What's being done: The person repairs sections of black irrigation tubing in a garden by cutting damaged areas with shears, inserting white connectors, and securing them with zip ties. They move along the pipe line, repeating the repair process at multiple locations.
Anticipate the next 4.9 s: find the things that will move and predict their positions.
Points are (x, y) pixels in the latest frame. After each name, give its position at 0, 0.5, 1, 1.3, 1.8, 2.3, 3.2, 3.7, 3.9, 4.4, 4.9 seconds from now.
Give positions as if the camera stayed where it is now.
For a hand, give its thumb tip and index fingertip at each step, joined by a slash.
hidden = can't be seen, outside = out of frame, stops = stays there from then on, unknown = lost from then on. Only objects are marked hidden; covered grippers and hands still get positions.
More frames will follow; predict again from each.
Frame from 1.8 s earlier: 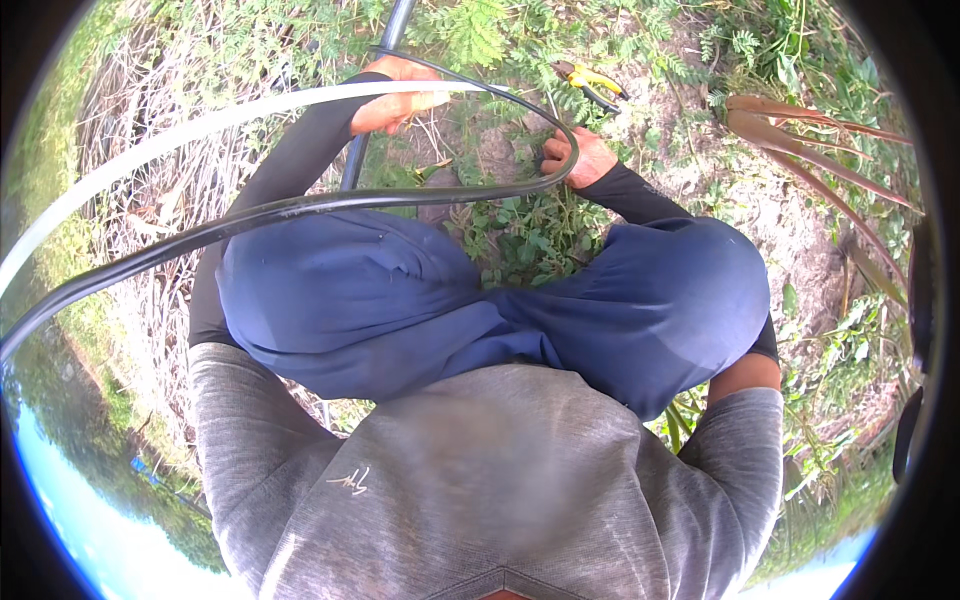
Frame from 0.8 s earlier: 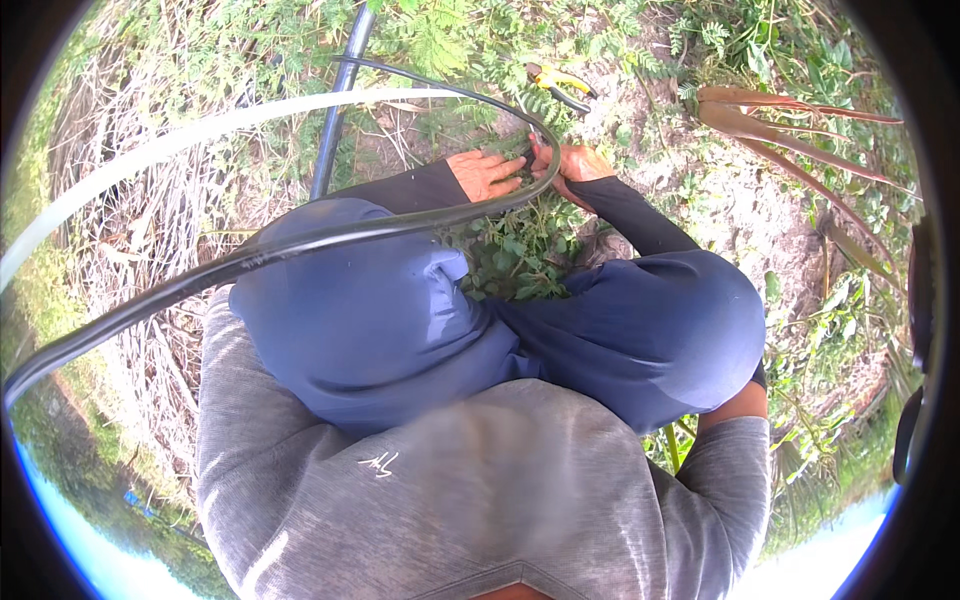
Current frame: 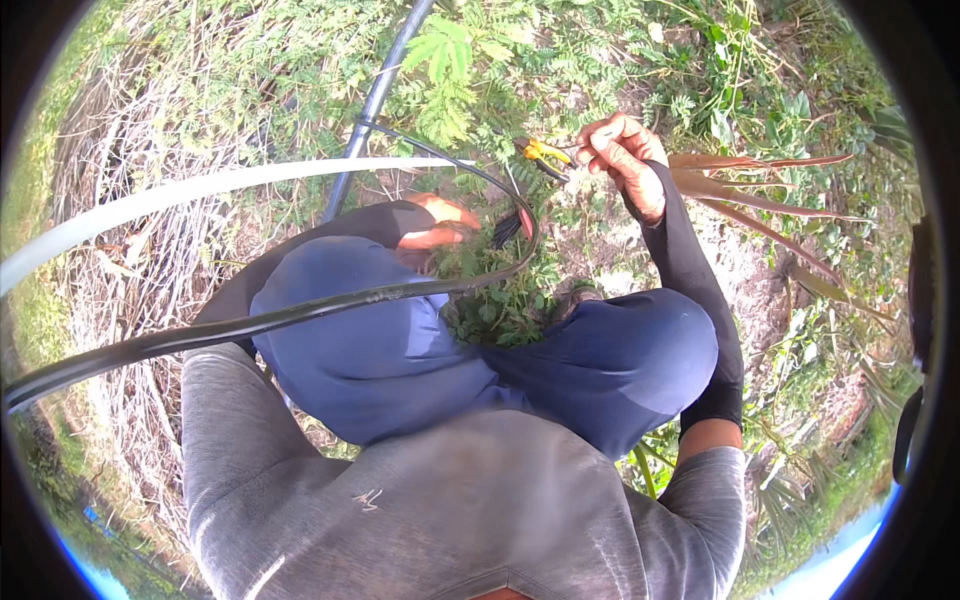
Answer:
thin black sprinkler tube: (338, 301) (338, 301) (338, 301) (338, 301) (338, 301) outside outside outside outside hidden outside

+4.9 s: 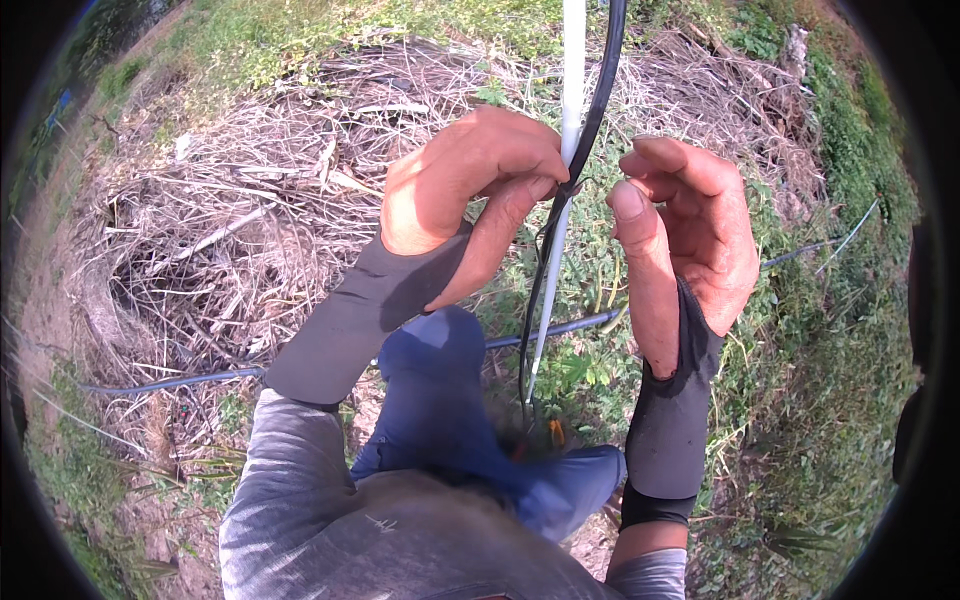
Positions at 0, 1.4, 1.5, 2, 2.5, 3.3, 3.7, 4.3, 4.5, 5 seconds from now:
single thin black tie: (569, 189) (581, 192) (577, 185) (581, 180) (610, 181) (616, 191) (605, 178) (622, 186) stops
thin black sprinkler tube: (569, 189) (575, 192) (570, 185) (565, 168) (596, 166) (603, 163) (596, 164) (609, 165) stops
left hand: (544, 185)/(561, 162) (551, 164)/(567, 173) (554, 153)/(583, 174) (554, 167)/(568, 164) (589, 193)/(592, 165) (589, 184)/(602, 175) (588, 185)/(602, 181) (597, 186)/(608, 177) (598, 187)/(610, 177) (601, 196)/(608, 186)
right hand: (617, 192)/(641, 152) (606, 177)/(602, 170) (593, 170)/(596, 163) (587, 168)/(603, 161) (628, 157)/(618, 150) (624, 199)/(629, 172) (617, 187)/(628, 174) (636, 202)/(639, 166) (638, 199)/(636, 161) (636, 180)/(631, 180)

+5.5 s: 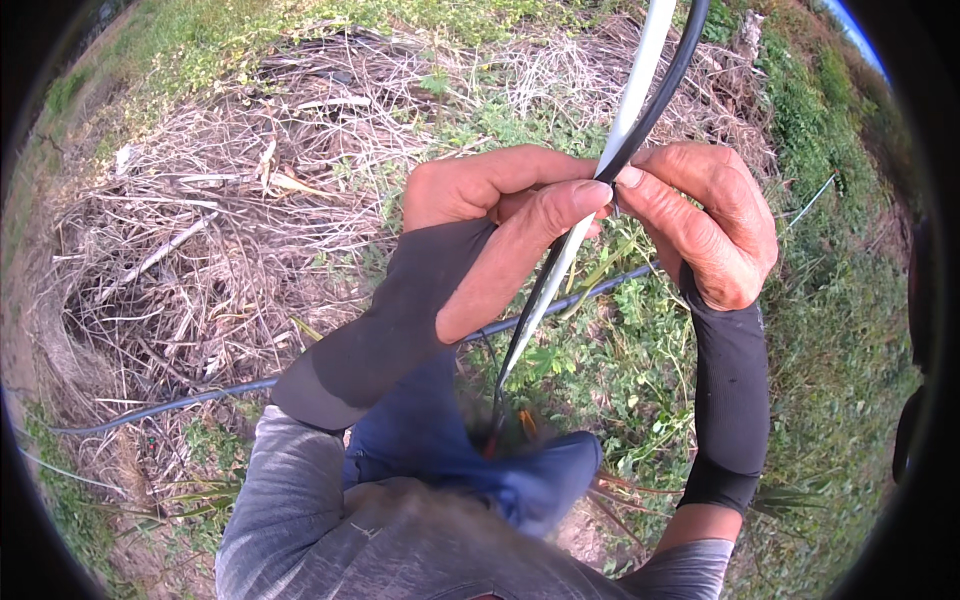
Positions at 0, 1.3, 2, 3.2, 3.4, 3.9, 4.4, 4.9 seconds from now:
yellow-handled pliers: (526, 423) (521, 420) (526, 414) (548, 391) (565, 408) (584, 414) (608, 420) (576, 450)
red-handled screwdriver: (490, 446) (490, 446) (520, 444) (534, 447) (542, 434) (607, 427) (618, 436) (580, 464)
bundle of black ties: hidden hidden (489, 438) (514, 448) (511, 444) (503, 435) (460, 407) (396, 297)
thin black sprinkler tube: (607, 175) (514, 233) stops
left hand: (592, 192)/(601, 184) (526, 305)/(516, 317) (469, 433)/(470, 436) (496, 450)/(503, 436) (498, 454)/(505, 441) (506, 432)/(503, 441) (454, 403)/(446, 409) (380, 310)/(369, 315)
right hand: (633, 213)/(633, 166) (497, 426)/(523, 418) (532, 419)/(537, 415) (537, 411)/(559, 406) (557, 415)/(572, 411) (637, 430)/(655, 421) (620, 436)/(636, 422) (595, 460)/(610, 452)

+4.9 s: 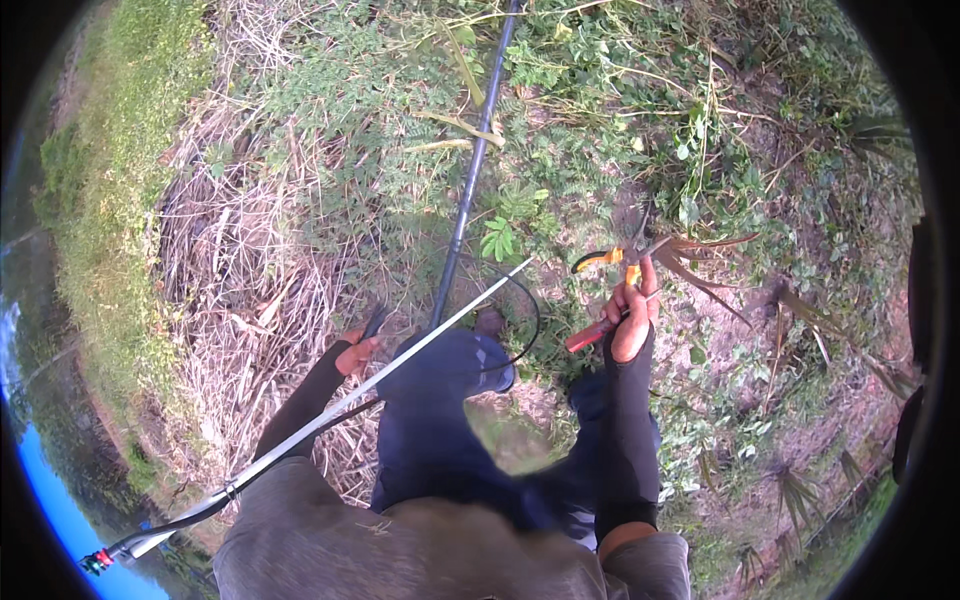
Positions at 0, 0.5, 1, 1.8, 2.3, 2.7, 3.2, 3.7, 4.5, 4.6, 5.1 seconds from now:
yellow-handled pliers: (622, 258) (625, 509) (473, 580) (702, 321) (697, 314) (662, 319) (333, 254) (410, 221) (456, 398) (412, 433) (351, 554)
red-handled screwdriver: (603, 324) (590, 573) outside (774, 519) (787, 537) (771, 579) (424, 581) (551, 446) (361, 568) (354, 571) (333, 579)
bundle of black ties: (374, 322) (310, 435) (294, 465) (347, 530) (381, 542) (402, 528) (337, 478) (352, 526) (460, 588) outside outside
left hand: (375, 346)/(377, 352) (320, 450)/(325, 463) (301, 473)/(314, 486) (357, 532)/(376, 543) (388, 542)/(408, 554) (410, 528)/(426, 542) (344, 483)/(357, 497) (360, 527)/(375, 542) (459, 588)/(475, 586) (462, 599)/(476, 597) outside
right hand: (625, 292)/(640, 259) (633, 526)/(623, 540) outside (747, 314)/(770, 369) (719, 349)/(792, 385) (695, 339)/(765, 391) (328, 267)/(381, 326) (426, 197)/(454, 254) (446, 383)/(487, 399) (391, 418)/(423, 435) (337, 549)/(342, 556)

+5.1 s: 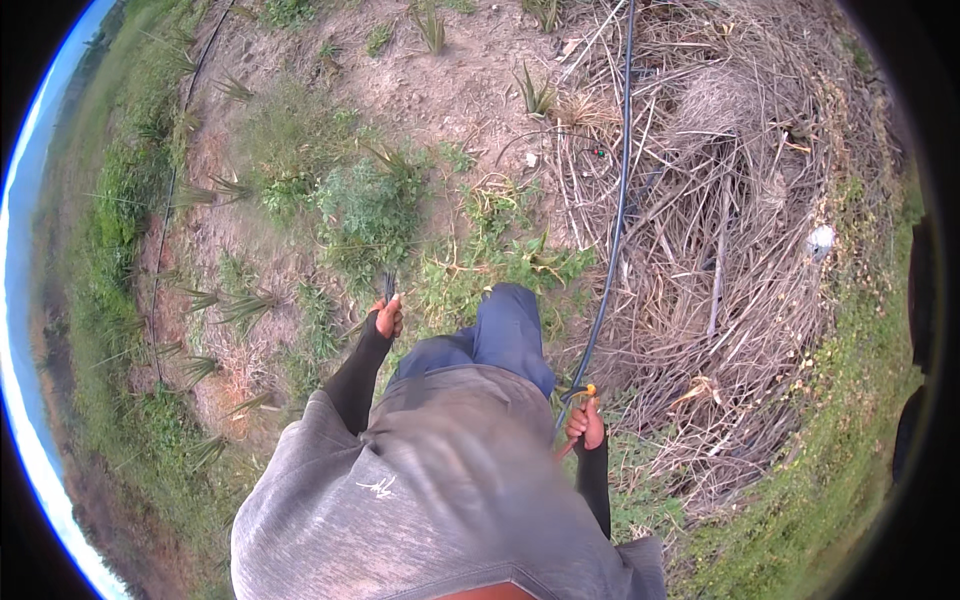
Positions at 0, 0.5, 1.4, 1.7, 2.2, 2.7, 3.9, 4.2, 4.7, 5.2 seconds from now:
yellow-handled pliers: (585, 390) (561, 196) (522, 57) (522, 37) (521, 8) outside (503, 125) (517, 104) (517, 104) hidden
red-handled screwdriver: (569, 444) (562, 253) hidden hidden (485, 27) outside (479, 130) (503, 139) (463, 134) (546, 115)
bundle of black ties: (389, 286) (337, 248) outside outside outside hidden hidden hidden hidden hidden
long black irrigation pipe: (618, 240) (618, 240) (618, 240) (618, 240) (618, 240) (618, 240) (618, 240) (618, 240) (625, 79) (608, 84)
left hand: (397, 295)/(396, 308) (345, 250)/(348, 262) outside outside outside outside (519, 81)/(519, 86) (529, 59)/(531, 62) (624, 67)/(629, 71) (602, 86)/(608, 89)
right hand: (594, 399)/(583, 409) (571, 212)/(561, 221) (512, 75)/(509, 89) (494, 33)/(511, 49) (494, 23)/(502, 36) outside (491, 130)/(488, 134) (509, 135)/(510, 135) (471, 143)/(475, 134) (539, 105)/(542, 120)

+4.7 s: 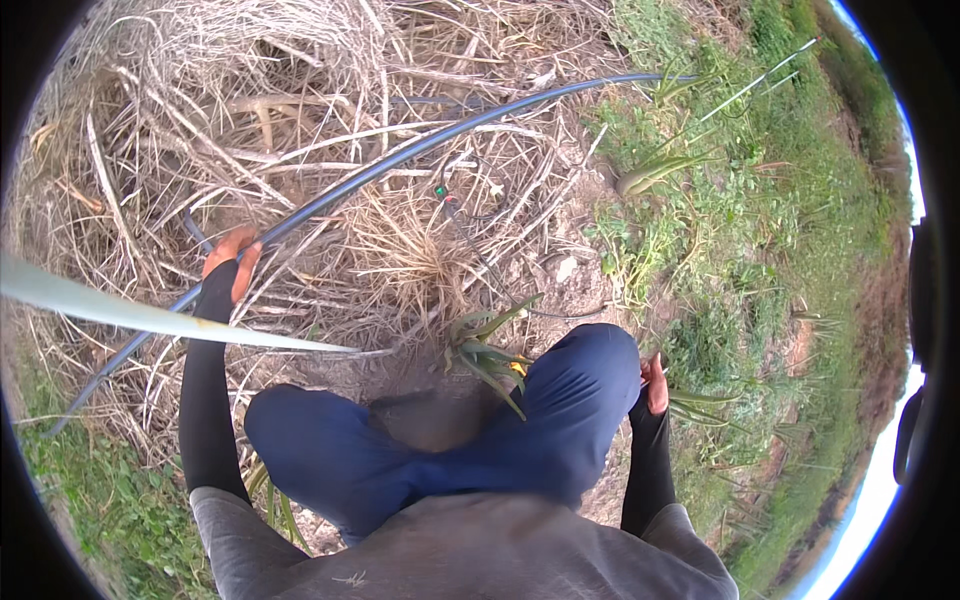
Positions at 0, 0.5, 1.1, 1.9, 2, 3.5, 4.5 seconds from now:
red-handled screwdriver: (657, 375) (638, 268) (352, 252) (359, 258) (359, 260) (375, 272) (366, 270)
long black irrigation pipe: (285, 225) (301, 267) (323, 259) (339, 251) (341, 249) (339, 274) (330, 264)
left hand: (257, 248)/(255, 235) (322, 272)/(314, 259) (336, 270)/(326, 260) (343, 258)/(337, 254) (342, 251)/(336, 248) (336, 281)/(336, 279) (340, 273)/(325, 267)
right hand: (654, 356)/(639, 364) (638, 295)/(641, 269) (356, 259)/(351, 245) (364, 259)/(363, 248) (362, 259)/(361, 248) (379, 280)/(375, 261) (368, 276)/(367, 261)

